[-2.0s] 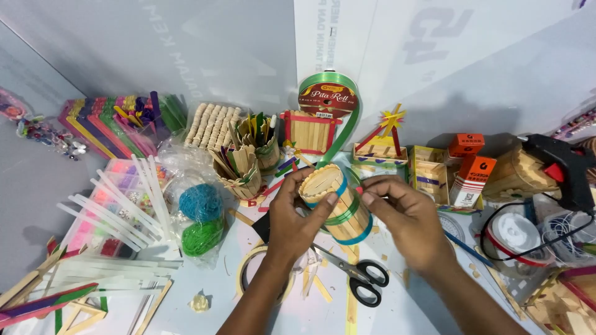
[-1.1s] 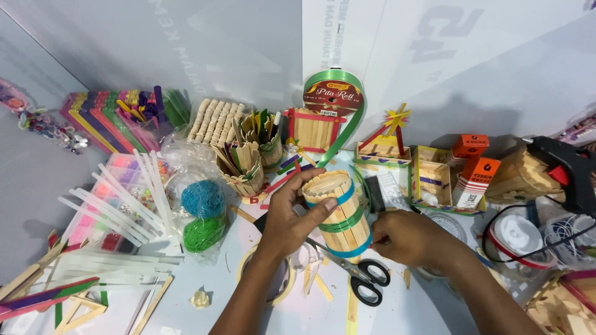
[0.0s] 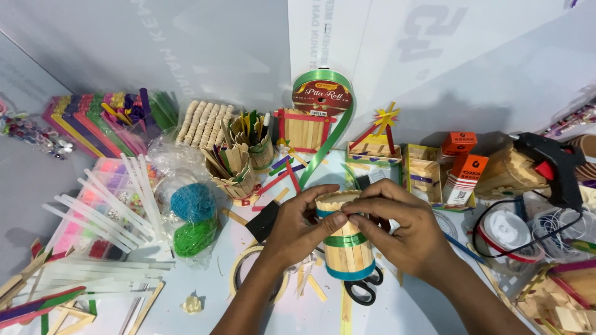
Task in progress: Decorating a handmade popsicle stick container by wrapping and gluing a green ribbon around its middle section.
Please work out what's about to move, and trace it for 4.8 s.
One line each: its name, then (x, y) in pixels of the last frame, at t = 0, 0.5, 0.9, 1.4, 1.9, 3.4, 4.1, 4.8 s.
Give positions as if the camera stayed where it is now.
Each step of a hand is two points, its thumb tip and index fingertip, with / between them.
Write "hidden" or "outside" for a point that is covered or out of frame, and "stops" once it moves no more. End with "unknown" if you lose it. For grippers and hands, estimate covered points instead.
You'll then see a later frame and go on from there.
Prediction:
popsicle stick container with blue and green ribbons: (346, 237) (348, 239) (348, 240) (345, 233) (343, 226) (347, 224) (350, 230) (349, 233)
small red decoration piece: (350, 210) (352, 211) (355, 213) (364, 224) (381, 212) (379, 212) (363, 207) (362, 207)
left hand: (344, 216)/(341, 187) (354, 227)/(346, 185) (356, 227)/(347, 188) (357, 232)/(338, 180) (352, 228)/(335, 178) (352, 222)/(343, 175) (358, 221)/(344, 179) (356, 218)/(343, 182)
right hand: (355, 218)/(343, 206) (356, 216)/(347, 201) (365, 224)/(349, 203) (366, 222)/(364, 222) (387, 216)/(384, 213) (382, 217)/(381, 213) (365, 208)/(367, 205) (365, 200)/(363, 197)

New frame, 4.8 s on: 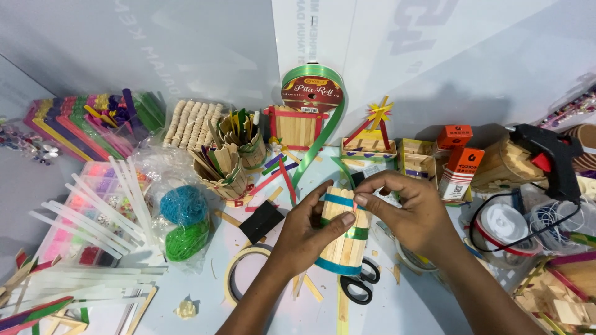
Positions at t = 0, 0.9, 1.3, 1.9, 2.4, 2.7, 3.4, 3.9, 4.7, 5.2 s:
popsicle stick container with blue and green ribbons: (343, 232) (342, 231) (342, 229) (340, 231) (338, 233) (339, 233) (336, 234) (320, 219) (298, 207) (300, 207)
small red decoration piece: (356, 205) (352, 202) (352, 201) (351, 207) (351, 211) (352, 212) (348, 212) (321, 197) (296, 183) (297, 184)
left hand: (349, 217)/(336, 180) (349, 216)/(334, 180) (347, 214)/(331, 180) (354, 216)/(335, 184) (354, 223)/(336, 187) (351, 223)/(336, 186) (348, 221)/(337, 187) (320, 204)/(315, 174) (294, 188)/(288, 158) (296, 188)/(291, 161)
right hand: (358, 198)/(357, 195) (355, 205)/(350, 198) (354, 204)/(351, 196) (352, 207)/(347, 196) (357, 205)/(351, 201) (354, 208)/(351, 202) (349, 208)/(347, 203) (381, 210)/(371, 205) (365, 240)/(362, 246) (362, 238)/(360, 245)

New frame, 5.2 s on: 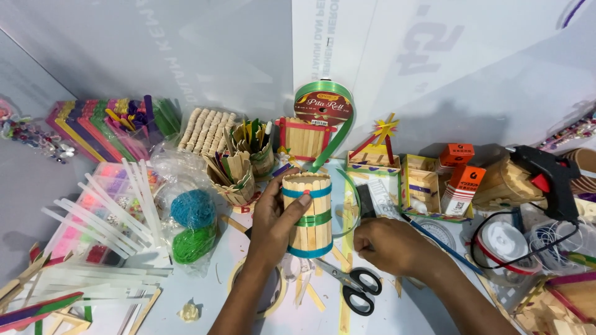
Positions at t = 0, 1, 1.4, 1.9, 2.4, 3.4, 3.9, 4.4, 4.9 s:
popsicle stick container with blue and green ribbons: (308, 215) (335, 228) (337, 228) (337, 228) (338, 236) (338, 238) (339, 240) (339, 242) (341, 244)
small red decoration piece: (306, 193) (341, 209) (343, 210) (343, 208) (341, 206) (344, 208) (344, 211) (345, 213) (349, 221)
left hand: (306, 196)/(301, 170) (341, 214)/(326, 181) (344, 215)/(326, 180) (343, 214)/(326, 179) (340, 212)/(333, 190) (342, 213)/(338, 195) (345, 215)/(343, 204) (346, 216)/(346, 206) (350, 225)/(349, 199)
right hand: (366, 249)/(363, 256) (357, 214)/(354, 210) (354, 211)/(352, 209) (357, 210)/(351, 208) (350, 211)/(349, 205) (353, 219)/(349, 205) (354, 219)/(348, 205) (354, 221)/(350, 208) (366, 220)/(354, 208)

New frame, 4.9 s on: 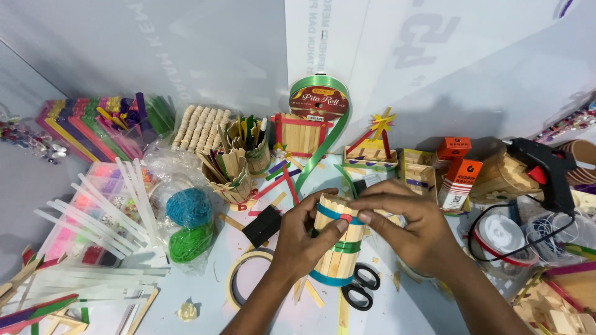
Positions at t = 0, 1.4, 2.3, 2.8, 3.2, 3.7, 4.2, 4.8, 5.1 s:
popsicle stick container with blue and green ribbons: (337, 240) (335, 245) (334, 243) (333, 245) (332, 245) (331, 250) (329, 260) (327, 264) (332, 243)
left hand: (345, 221)/(344, 194) (346, 227)/(343, 196) (347, 230)/(338, 202) (346, 228)/(340, 202) (343, 231)/(339, 207) (347, 226)/(350, 208) (332, 226)/(340, 230) (326, 221)/(339, 226) (344, 228)/(347, 207)
right hand: (362, 216)/(350, 203) (362, 220)/(347, 203) (353, 217)/(347, 209) (352, 219)/(344, 209) (349, 218)/(342, 210) (355, 216)/(337, 207) (356, 224)/(330, 220) (354, 224)/(330, 214) (357, 220)/(341, 206)

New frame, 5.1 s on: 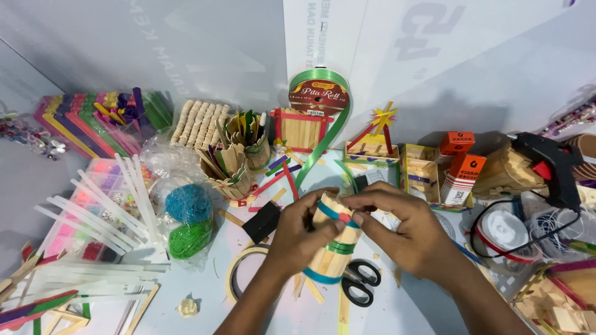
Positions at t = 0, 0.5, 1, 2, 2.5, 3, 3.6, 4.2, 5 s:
popsicle stick container with blue and green ribbons: (332, 239) (334, 224) (330, 220) (325, 215) (333, 225) (337, 238) (336, 236) (335, 234) (332, 230)
small red decoration piece: (343, 217) (350, 241) (344, 247) (344, 226) (344, 217) (351, 213) (350, 213) (355, 218) (353, 223)
small red decoration piece: (346, 219) (355, 241) hidden hidden (347, 217) hidden hidden hidden hidden
left hand: (344, 225)/(347, 203) (347, 242)/(328, 180) (341, 249)/(302, 191) (340, 243)/(295, 194) (344, 223)/(320, 172) (347, 219)/(341, 191) (340, 211)/(346, 206) (342, 212)/(334, 191) (344, 209)/(343, 199)
right hand: (357, 216)/(341, 203) (360, 247)/(346, 230) (366, 254)/(369, 245) (353, 249)/(354, 241) (355, 224)/(355, 210) (362, 219)/(346, 206) (359, 217)/(347, 206) (360, 221)/(355, 215) (359, 223)/(354, 223)

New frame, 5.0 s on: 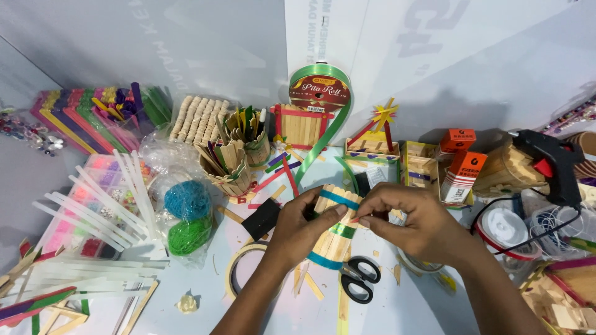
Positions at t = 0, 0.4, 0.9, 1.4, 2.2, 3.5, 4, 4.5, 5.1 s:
small red decoration piece: (354, 221) (352, 218) (353, 214) (341, 205) (334, 198) (337, 201) (342, 208) (342, 212) (343, 214)
left hand: (345, 206)/(344, 196) (351, 215)/(347, 194) (352, 223)/(347, 204) (338, 210)/(338, 199) (332, 205)/(330, 192) (338, 210)/(329, 182) (341, 215)/(332, 184) (340, 217)/(336, 192) (341, 219)/(337, 194)
right hand: (360, 220)/(355, 221) (359, 219)/(354, 217) (361, 214)/(354, 212) (370, 247)/(366, 250) (380, 268)/(377, 278) (376, 206)/(367, 200) (349, 209)/(340, 201) (350, 206)/(340, 209) (352, 209)/(343, 212)

